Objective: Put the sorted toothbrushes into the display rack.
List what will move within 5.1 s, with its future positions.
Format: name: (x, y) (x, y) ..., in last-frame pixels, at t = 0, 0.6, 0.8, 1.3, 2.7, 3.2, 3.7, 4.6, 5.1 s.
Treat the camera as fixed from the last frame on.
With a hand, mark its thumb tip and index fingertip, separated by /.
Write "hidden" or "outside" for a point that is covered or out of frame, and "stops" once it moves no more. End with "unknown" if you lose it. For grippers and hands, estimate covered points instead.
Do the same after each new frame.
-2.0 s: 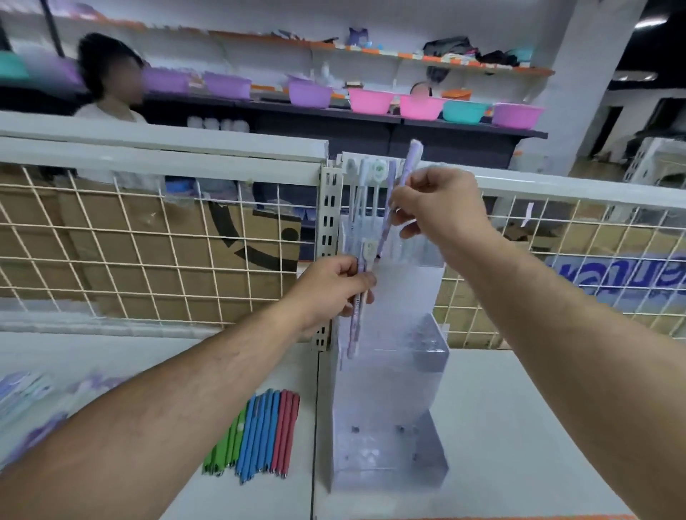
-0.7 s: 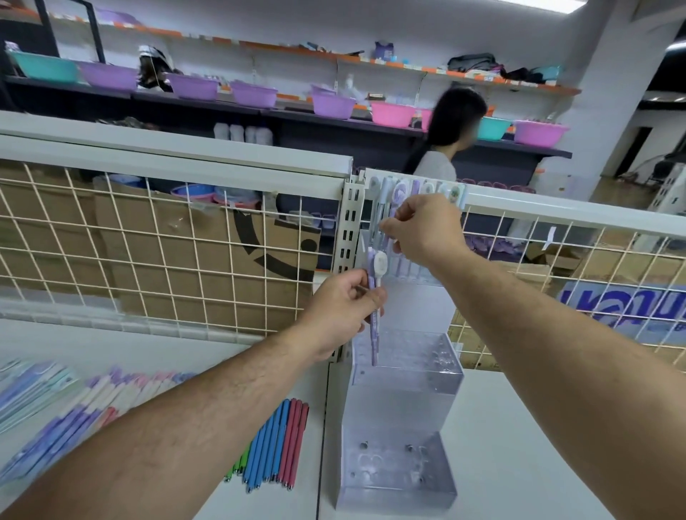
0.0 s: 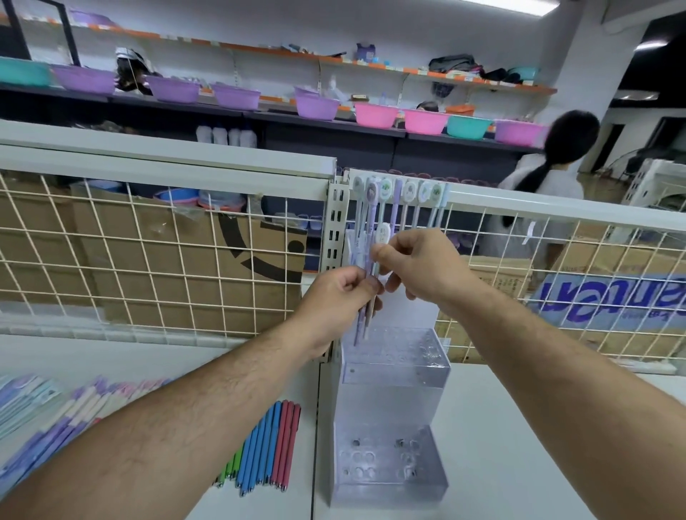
white toothbrush: (374, 281) (410, 197) (394, 214) (384, 223) stops
purple toothbrush: (362, 295) (357, 286) (355, 288) (357, 287) (398, 220) (401, 226) stops
left hand: (372, 278)/(381, 291) (360, 276)/(372, 289) (358, 277)/(369, 290) (361, 276)/(373, 288) (369, 306)/(370, 309) (368, 303)/(369, 307) (371, 328)/(373, 322) (196, 442)/(196, 436) outside/(7, 455)
right hand: (374, 243)/(381, 266) (422, 164)/(419, 175) (399, 188)/(399, 196) (389, 219)/(402, 238) (400, 210)/(400, 219) (394, 226)/(410, 238) (393, 316)/(400, 306) (225, 444)/(240, 415) (17, 478)/(44, 452)

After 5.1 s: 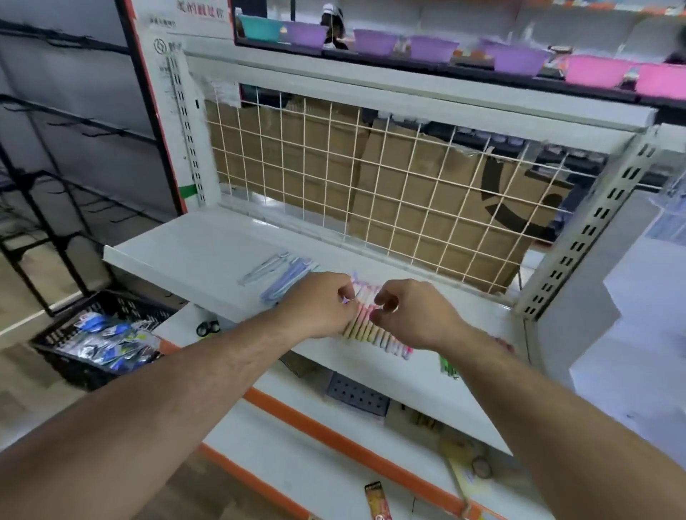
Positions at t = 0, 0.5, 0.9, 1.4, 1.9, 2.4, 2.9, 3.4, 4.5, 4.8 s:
mint green toothbrush: hidden hidden hidden hidden (291, 240) (355, 267) (522, 343) (635, 325) outside outside
pale blue-grey toothbrush: hidden hidden hidden hidden (286, 240) (349, 269) (513, 344) (622, 328) (685, 261) outside
white toothbrush: hidden hidden hidden hidden (289, 246) (351, 270) (504, 334) (604, 316) (662, 247) (667, 249)
left hand: (356, 301)/(355, 297) (263, 266)/(263, 268) (268, 273)/(258, 259) (256, 267)/(259, 268) (297, 251)/(284, 255) (356, 282)/(349, 281) (514, 346)/(507, 351) (617, 330)/(609, 336) (678, 259)/(675, 265) (683, 262)/(675, 267)
right hand: (370, 312)/(375, 303) (280, 274)/(287, 270) (286, 265)/(287, 267) (291, 263)/(292, 264) (304, 253)/(308, 261) (358, 264)/(365, 271) (521, 334)/(536, 352) (629, 317)/(638, 324) outside outside

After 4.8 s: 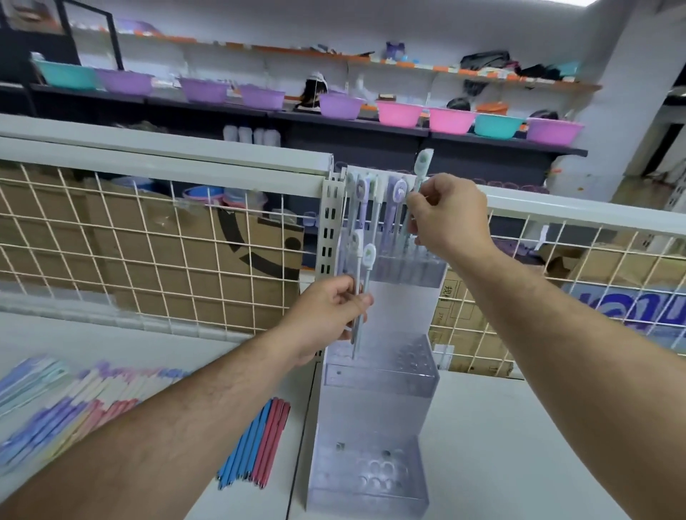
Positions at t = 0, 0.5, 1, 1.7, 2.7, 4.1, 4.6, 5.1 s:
mint green toothbrush: (414, 202) (406, 225) stops
pale blue-grey toothbrush: (361, 300) (364, 301) (421, 226) stops
white toothbrush: (356, 285) (359, 286) (359, 291) (358, 291) (360, 292) (434, 223) (427, 231) (427, 231)
left hand: (367, 296)/(367, 301) (370, 296)/(368, 303) (367, 300)/(372, 307) (367, 299)/(374, 306) (370, 298)/(375, 308) (378, 342)/(389, 336) (380, 344)/(389, 335) (360, 339)/(365, 318)
right hand: (412, 192)/(410, 204) (385, 252)/(400, 273) (426, 211)/(422, 221) (416, 209)/(419, 225) (378, 256)/(396, 278) (424, 214)/(436, 239) (420, 249)/(436, 261) (393, 343)/(408, 323)

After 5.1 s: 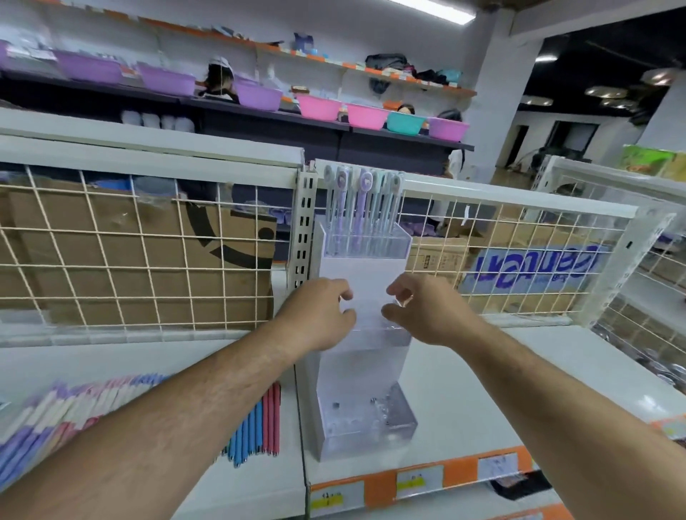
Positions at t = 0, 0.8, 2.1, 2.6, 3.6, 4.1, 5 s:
light blue toothbrush: hidden hidden hidden outside (36, 426) (287, 445) (393, 272)
purple toothbrush: hidden hidden hidden outside (50, 426) (277, 449) (377, 284)
light blue toothbrush: hidden hidden hidden outside (41, 422) (266, 448) (371, 284)
left hand: (354, 306)/(352, 290) (180, 449)/(178, 429) outside outside (52, 408)/(60, 434) (282, 448)/(300, 453) (381, 280)/(393, 283)
right hand: (383, 305)/(388, 288) (211, 440)/(219, 401) outside outside (63, 418)/(77, 430) (289, 407)/(299, 435) (388, 263)/(390, 275)

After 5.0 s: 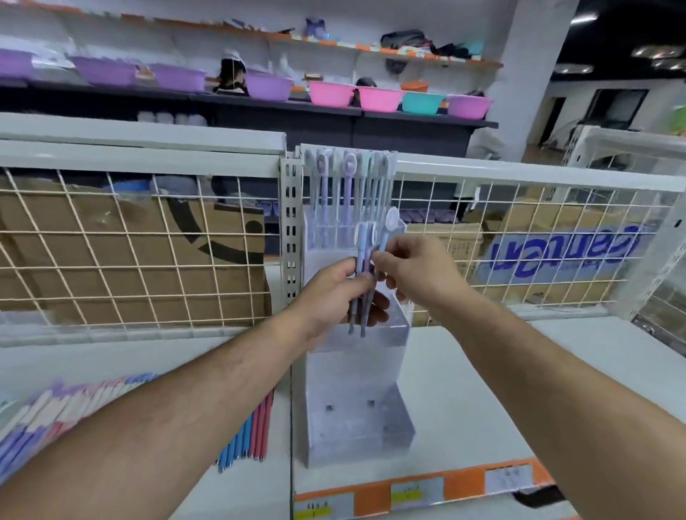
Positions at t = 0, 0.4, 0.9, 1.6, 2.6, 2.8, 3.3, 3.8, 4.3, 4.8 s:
light blue toothbrush: (378, 266) (428, 173) (401, 187) (397, 190) (393, 196) (393, 196) hidden hidden hidden hidden
purple toothbrush: (364, 279) (362, 261) (366, 263) (367, 264) (366, 263) (371, 261) (328, 170) (319, 194) stops
light blue toothbrush: (357, 279) (352, 261) (354, 264) (356, 265) (355, 263) (360, 260) (281, 263) (279, 265) (323, 224) (338, 176)
left hand: (368, 274)/(382, 277) (361, 261)/(376, 260) (362, 268)/(377, 267) (365, 270)/(381, 272) (366, 266)/(381, 270) (370, 261)/(385, 270) (288, 259)/(303, 272) (285, 259)/(301, 274) (332, 260)/(331, 269) (314, 284)/(318, 288)
right hand: (376, 255)/(377, 268) (422, 165)/(428, 179) (394, 181)/(401, 195) (397, 187)/(403, 204) (373, 237)/(387, 250) (363, 247)/(376, 257) (327, 149)/(330, 162) (312, 194)/(335, 211) (315, 213)/(333, 229) (332, 156)/(341, 171)

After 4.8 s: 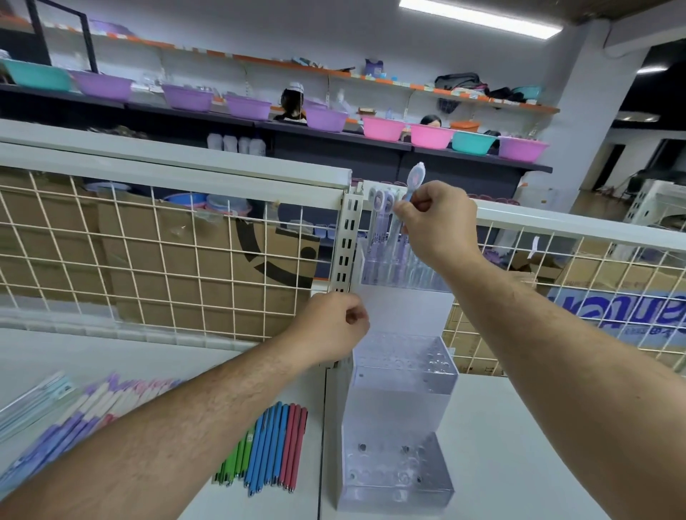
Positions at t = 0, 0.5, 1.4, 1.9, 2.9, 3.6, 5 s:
light blue toothbrush: (401, 217) (400, 234) hidden hidden hidden hidden hidden
bunch of pale toothbrushes: (29, 399) (29, 399) (29, 399) (29, 399) (56, 405) (64, 411) (222, 420)
left hand: (364, 317)/(367, 322) (360, 317)/(363, 323) (364, 353)/(365, 344) (290, 459)/(288, 437) outside outside (153, 452)/(167, 462)
right hand: (397, 197)/(405, 212) (389, 220)/(398, 243) (382, 358)/(390, 340) (309, 462)/(320, 427) outside/(17, 416) (30, 398)/(44, 390) (157, 427)/(163, 444)

